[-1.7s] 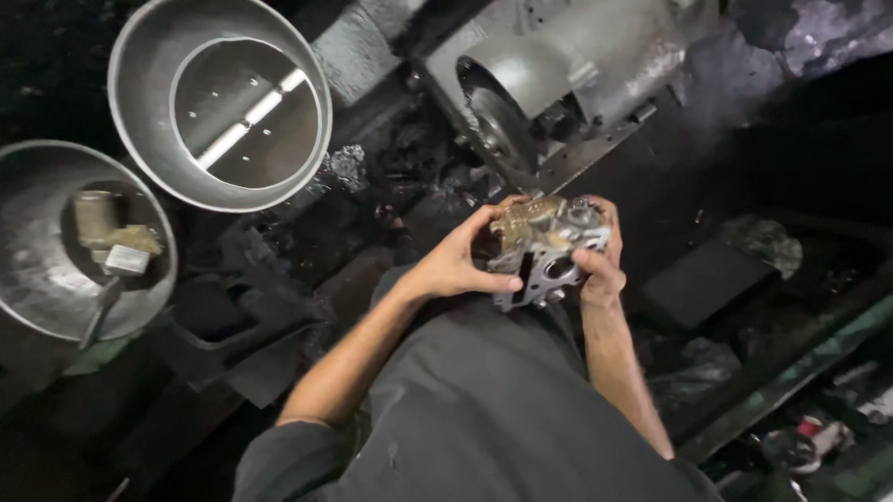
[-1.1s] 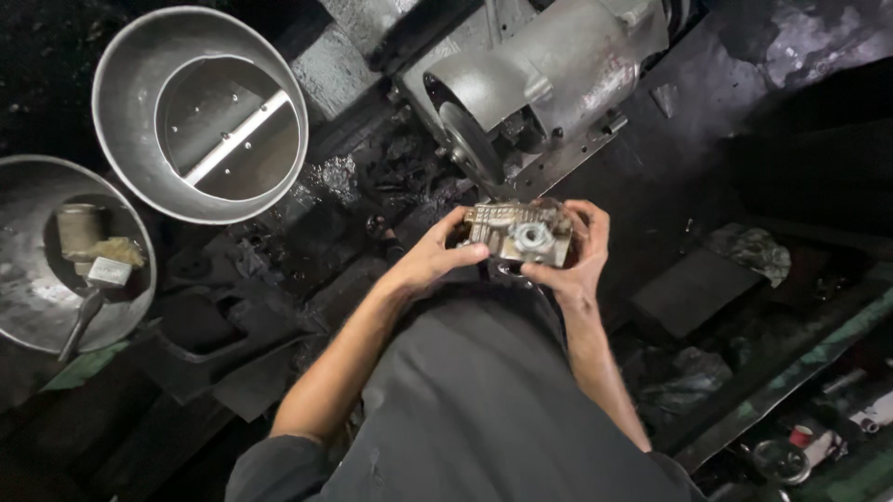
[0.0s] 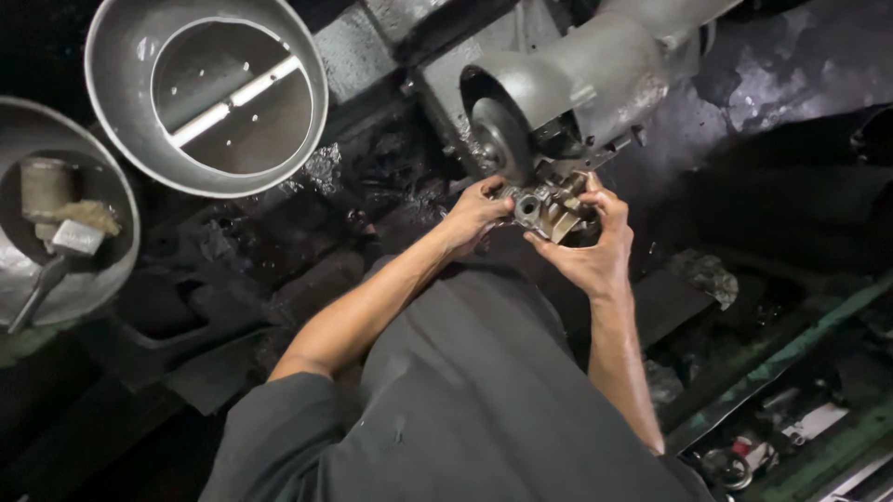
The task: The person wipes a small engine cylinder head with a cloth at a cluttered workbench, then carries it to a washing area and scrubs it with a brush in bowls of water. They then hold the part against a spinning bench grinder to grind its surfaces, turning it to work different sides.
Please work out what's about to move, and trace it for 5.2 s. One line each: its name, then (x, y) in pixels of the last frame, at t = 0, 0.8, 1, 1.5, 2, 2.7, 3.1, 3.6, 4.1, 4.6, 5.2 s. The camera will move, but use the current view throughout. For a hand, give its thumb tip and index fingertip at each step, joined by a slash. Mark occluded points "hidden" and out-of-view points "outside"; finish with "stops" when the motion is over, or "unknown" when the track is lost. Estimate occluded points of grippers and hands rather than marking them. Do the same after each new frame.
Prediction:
small metal engine cylinder head: (547, 209) (543, 198) (538, 195) (544, 202) (543, 208) (516, 196) (508, 230) (487, 215) (514, 224) (513, 237) (502, 230)
left hand: (516, 201)/(522, 186) (510, 195)/(517, 193) (503, 192)/(509, 197) (513, 192)/(516, 188) (518, 200)/(513, 182) (483, 192)/(488, 199) (487, 239)/(475, 210) (488, 228)/(445, 200) (504, 248)/(478, 198) (496, 251)/(482, 206) (495, 224)/(483, 207)
right hand: (530, 235)/(589, 194) (520, 225)/(581, 174) (515, 219)/(572, 167) (524, 227)/(583, 189) (527, 235)/(589, 201) (504, 219)/(555, 173) (518, 255)/(562, 212) (512, 226)/(519, 191) (534, 244)/(565, 199) (550, 247)/(547, 204) (527, 224)/(522, 202)

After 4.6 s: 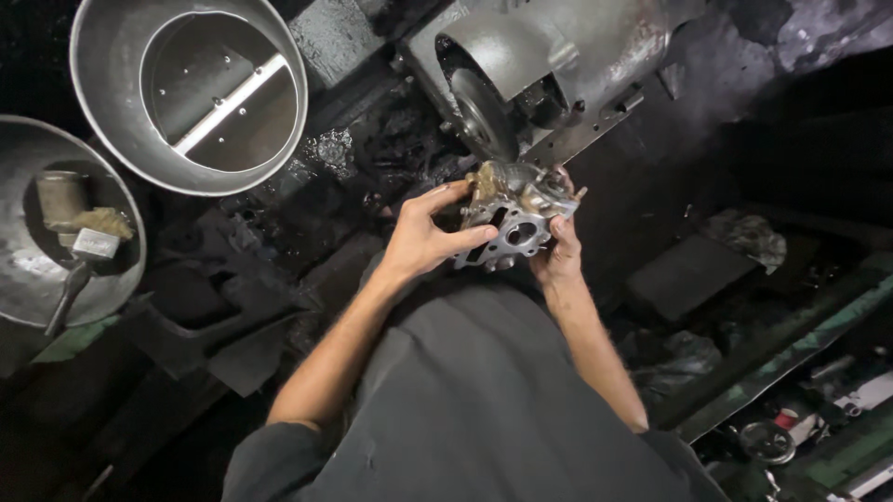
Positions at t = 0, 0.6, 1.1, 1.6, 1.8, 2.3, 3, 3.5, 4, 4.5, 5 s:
small metal engine cylinder head: (513, 216) (503, 209) (553, 234) (538, 200) (543, 193) (564, 223) (541, 198) (546, 186) (549, 172) (535, 212) (559, 222)
left hand: (492, 233)/(477, 186) (490, 204)/(480, 186) (522, 249)/(512, 220) (506, 196)/(503, 191) (510, 191)/(508, 183) (515, 254)/(511, 215) (499, 195)/(506, 173) (504, 172)/(517, 165) (515, 162)/(520, 165) (496, 206)/(512, 182) (535, 225)/(563, 192)
right hand: (554, 223)/(553, 177) (532, 200)/(527, 176) (598, 224)/(573, 193) (577, 168)/(552, 157) (584, 163)/(558, 151) (603, 225)/(585, 182) (546, 213)/(577, 174) (521, 208)/(570, 176) (521, 193)/(569, 159) (523, 235)/(569, 198) (541, 305)/(604, 254)

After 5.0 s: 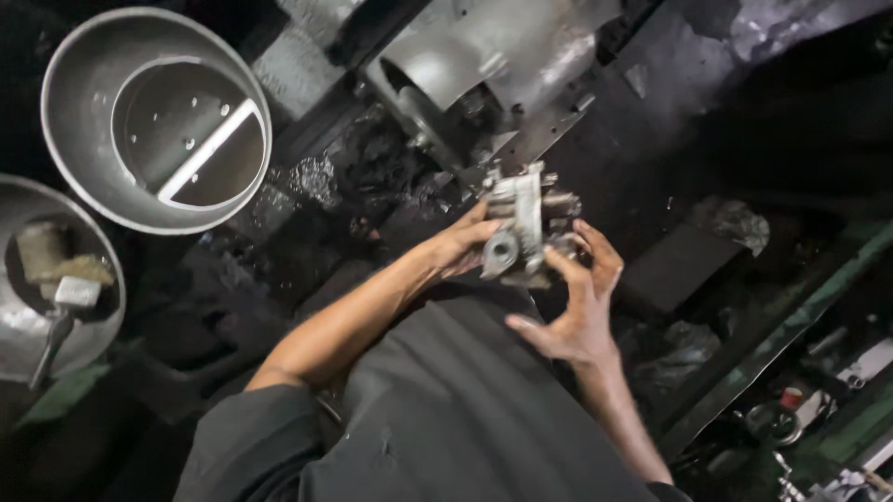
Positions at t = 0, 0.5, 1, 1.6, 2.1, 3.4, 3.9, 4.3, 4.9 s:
small metal engine cylinder head: (525, 223) (548, 245) (466, 221) (460, 215) (467, 205) (477, 195) (490, 229) (493, 192) (484, 184)
left hand: (501, 228)/(529, 195) (472, 227)/(511, 219) (442, 216)/(452, 204) (436, 210)/(449, 199) (443, 197)/(454, 186) (457, 191)/(467, 176) (449, 236)/(473, 207) (462, 190)/(496, 186) (455, 179)/(482, 181)
right hand: (515, 305)/(567, 248) (587, 215)/(547, 193) (489, 201)/(492, 173) (481, 197)/(486, 173) (495, 190)/(497, 172) (490, 198)/(512, 158) (486, 252)/(519, 193) (492, 203)/(522, 154) (484, 191)/(511, 145)

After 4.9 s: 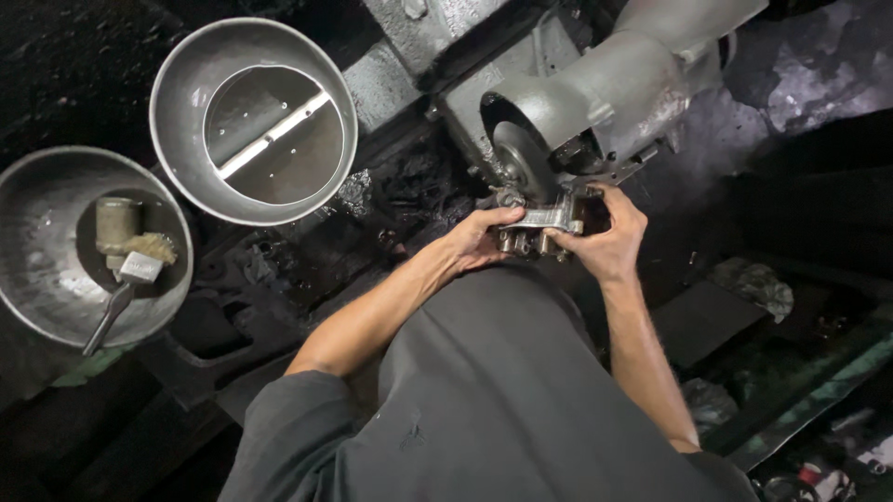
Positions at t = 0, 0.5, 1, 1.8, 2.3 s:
small metal engine cylinder head: (547, 219) (542, 220) (500, 227) (533, 291) (532, 290)
left hand: (519, 211)/(541, 215) (517, 211)/(541, 217) (481, 218)/(497, 220) (476, 292)/(500, 268) (486, 291)/(499, 262)
right hand: (547, 226)/(583, 187) (548, 226)/(586, 188) (515, 226)/(537, 198) (532, 313)/(566, 268) (535, 308)/(562, 259)

